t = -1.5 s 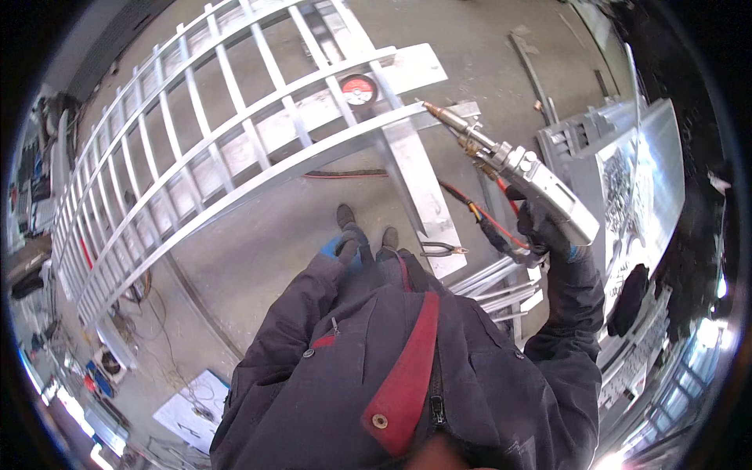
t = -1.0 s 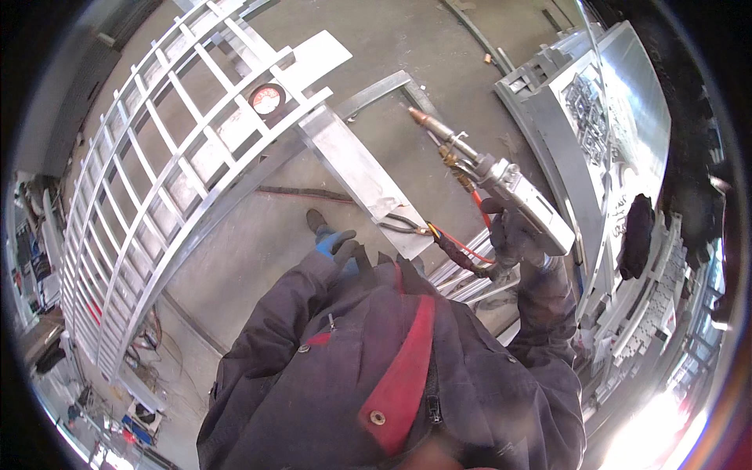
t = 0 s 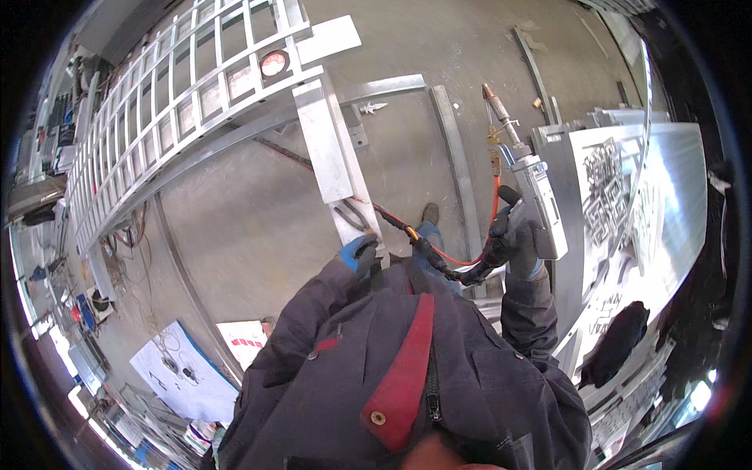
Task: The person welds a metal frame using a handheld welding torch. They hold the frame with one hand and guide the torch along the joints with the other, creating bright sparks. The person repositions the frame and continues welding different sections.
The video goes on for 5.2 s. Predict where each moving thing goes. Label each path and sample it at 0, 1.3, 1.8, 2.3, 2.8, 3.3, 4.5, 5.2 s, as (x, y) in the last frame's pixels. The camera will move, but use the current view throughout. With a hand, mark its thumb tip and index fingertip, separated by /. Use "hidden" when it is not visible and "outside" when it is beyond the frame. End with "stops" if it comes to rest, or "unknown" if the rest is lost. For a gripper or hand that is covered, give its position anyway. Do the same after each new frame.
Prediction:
silver handheld welding torch: (533, 188) (427, 22) (389, 29) (387, 23) (390, 30) (391, 30) outside outside
black and red torch cable: (464, 275) (477, 92) (460, 76) (450, 58) (450, 65) (422, 51) (468, 32) outside
left hand: (373, 250)/(376, 240) (326, 154)/(321, 152) (326, 150)/(320, 157) (325, 147)/(324, 155) (320, 163)/(319, 165) (320, 137)/(319, 141) (325, 141)/(323, 145) (308, 112)/(306, 114)
right hand: (515, 223)/(505, 193) (420, 28)/(425, 42) (385, 33)/(393, 46) (385, 26)/(392, 39) (388, 35)/(397, 46) (388, 33)/(393, 45) outside/(433, 12) outside

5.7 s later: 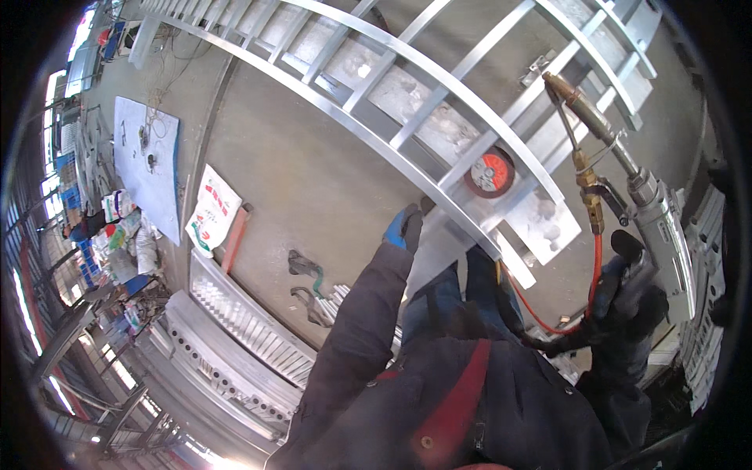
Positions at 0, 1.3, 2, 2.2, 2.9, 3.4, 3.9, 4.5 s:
silver handheld welding torch: (658, 223) (349, 47) (351, 50) (355, 49) (401, 40) (441, 79) outside (352, 41)
black and red torch cable: (552, 343) (439, 168) (434, 157) (402, 150) (410, 213) (545, 321) (557, 305) (454, 180)
left hand: (418, 217)/(415, 206) (393, 142)/(405, 146) (402, 148)/(411, 150) (404, 150)/(411, 150) (410, 161)/(412, 157) (499, 293)/(498, 295) (542, 269)/(534, 290) (382, 165)/(380, 159)
right hand: (658, 296)/(622, 249) (349, 55)/(362, 78) (362, 56)/(368, 75) (372, 91)/(371, 77) (414, 66)/(417, 77) (452, 118)/(445, 108) (410, 43)/(414, 42) (369, 48)/(366, 71)

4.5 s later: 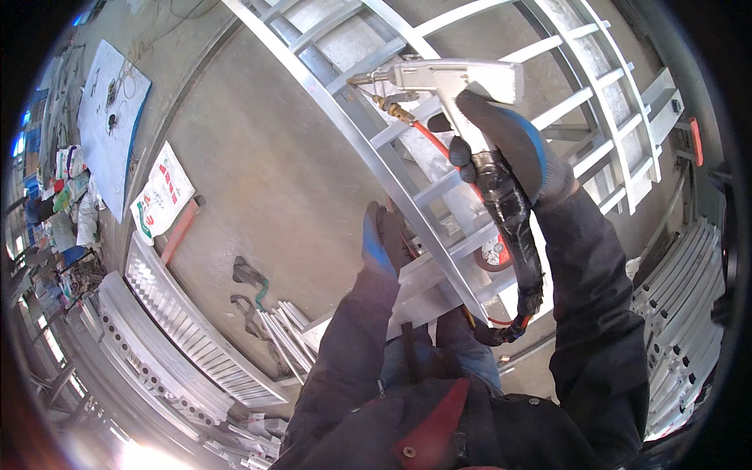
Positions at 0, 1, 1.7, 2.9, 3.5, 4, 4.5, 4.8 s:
silver handheld welding torch: (452, 81) (409, 76) (410, 77) (413, 77) (430, 79) (479, 122) (442, 79) (426, 78)
black and red torch cable: (526, 303) (486, 238) (491, 242) (493, 242) (503, 250) (545, 261) (515, 223) (494, 214)
left hand: (391, 215)/(387, 205) (413, 187)/(397, 184) (415, 185)/(403, 185) (414, 184)/(398, 183) (414, 184)/(400, 185) (404, 186)/(397, 188) stops
right hand: (480, 108)/(446, 124) (432, 128)/(412, 91) (427, 109)/(412, 102) (434, 114)/(413, 109) (453, 95)/(436, 113) (504, 165)/(478, 152) (473, 117)/(433, 107) (448, 103)/(416, 112)

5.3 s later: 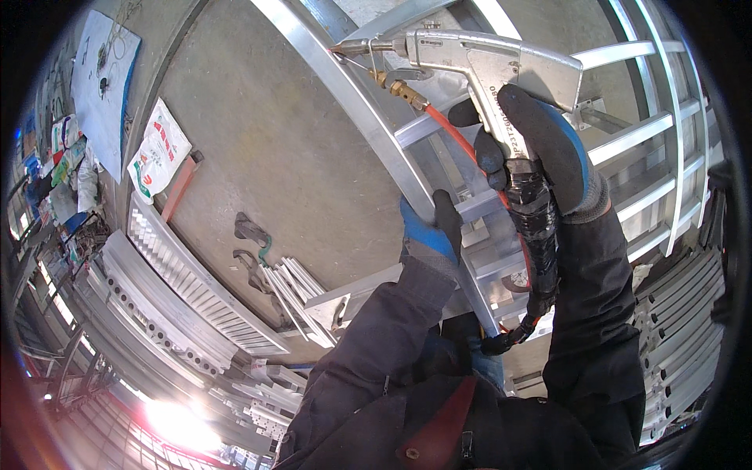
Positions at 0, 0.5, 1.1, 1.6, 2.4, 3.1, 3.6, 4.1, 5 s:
silver handheld welding torch: (491, 63) (488, 64) (486, 66) (492, 70) (572, 163) (551, 182) (545, 176) (541, 182) (544, 194)
black and red torch cable: (538, 305) (537, 308) (539, 312) (543, 315) (575, 363) (550, 373) (546, 373) (547, 375) (550, 376)
left hand: (441, 191)/(428, 186) (438, 190)/(429, 186) (438, 189)/(427, 185) (440, 189)/(429, 186) (435, 187)/(426, 184) (450, 217)/(455, 214) stops
right hand: (513, 129)/(465, 105) (513, 137)/(470, 102) (518, 121)/(470, 105) (520, 104)/(476, 130) (587, 223)/(560, 201) (564, 222)/(525, 222) (555, 225)/(521, 221) (546, 226)/(516, 225) (553, 230)/(527, 247)

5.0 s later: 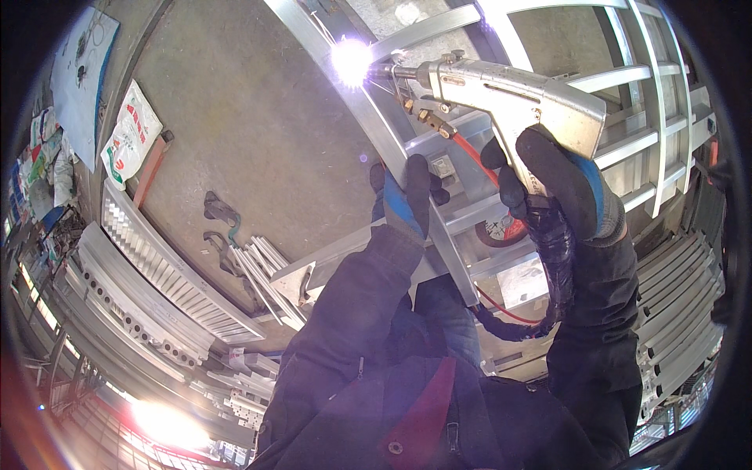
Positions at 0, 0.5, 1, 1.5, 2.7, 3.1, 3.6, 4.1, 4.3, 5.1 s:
silver handheld welding torch: (512, 99) (561, 129) (560, 176) (551, 208) (548, 199) (549, 198) (550, 205) (578, 237) (576, 257) (554, 283)
black and red torch cable: (548, 322) (564, 320) (566, 309) (545, 334) (537, 342) (537, 342) (537, 342) (544, 355) (545, 356) (534, 361)
left hand: (417, 154)/(425, 161) (405, 158)/(418, 163) (400, 159)/(414, 162) (439, 215)/(447, 207) (448, 212)/(453, 209) (444, 208)/(449, 208) (443, 209)/(449, 209) (445, 212)/(447, 209) (443, 212)/(447, 208) (457, 271)/(456, 259)
right hand: (528, 135)/(500, 164) (581, 177)/(543, 167) (578, 215)/(540, 192) (560, 246)/(535, 226) (546, 237)/(523, 234) (534, 236)/(513, 230) (524, 235)/(505, 225) (585, 283)/(566, 247) (588, 299)/(563, 257) (568, 305)/(538, 278)

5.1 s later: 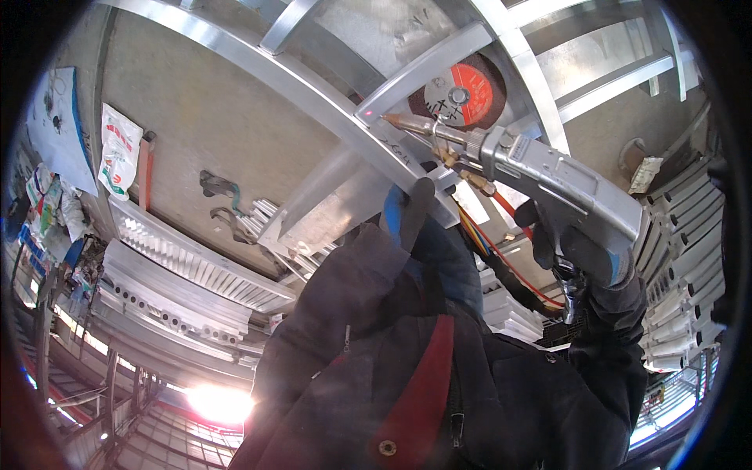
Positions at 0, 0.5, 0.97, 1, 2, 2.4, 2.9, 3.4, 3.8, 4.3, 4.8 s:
silver handheld welding torch: (558, 180) (545, 170) (539, 166) (539, 166) (546, 166) (548, 172) (588, 211) (578, 245) (559, 248) (564, 245) (562, 238)
black and red torch cable: (541, 305) (528, 309) (524, 310) (524, 310) (532, 301) (534, 303) (547, 306) (541, 324) (528, 330) (525, 330) (527, 322)
left hand: (427, 184)/(429, 171) (435, 178)/(439, 172) (435, 177)/(442, 171) (435, 177)/(442, 171) (432, 179)/(437, 173) (428, 177)/(436, 171) (423, 180)/(425, 176) (440, 209)/(440, 197) (447, 206)/(449, 189) (456, 203)/(457, 191) (454, 203)/(455, 191)
right hand: (585, 213)/(534, 176) (553, 225)/(521, 164) (554, 221)/(518, 164) (553, 221)/(517, 164) (548, 190)/(505, 188) (553, 201)/(515, 188) (606, 245)/(571, 207) (578, 285)/(558, 241) (562, 293)/(546, 244) (561, 290)/(551, 237) (560, 283)/(548, 232)

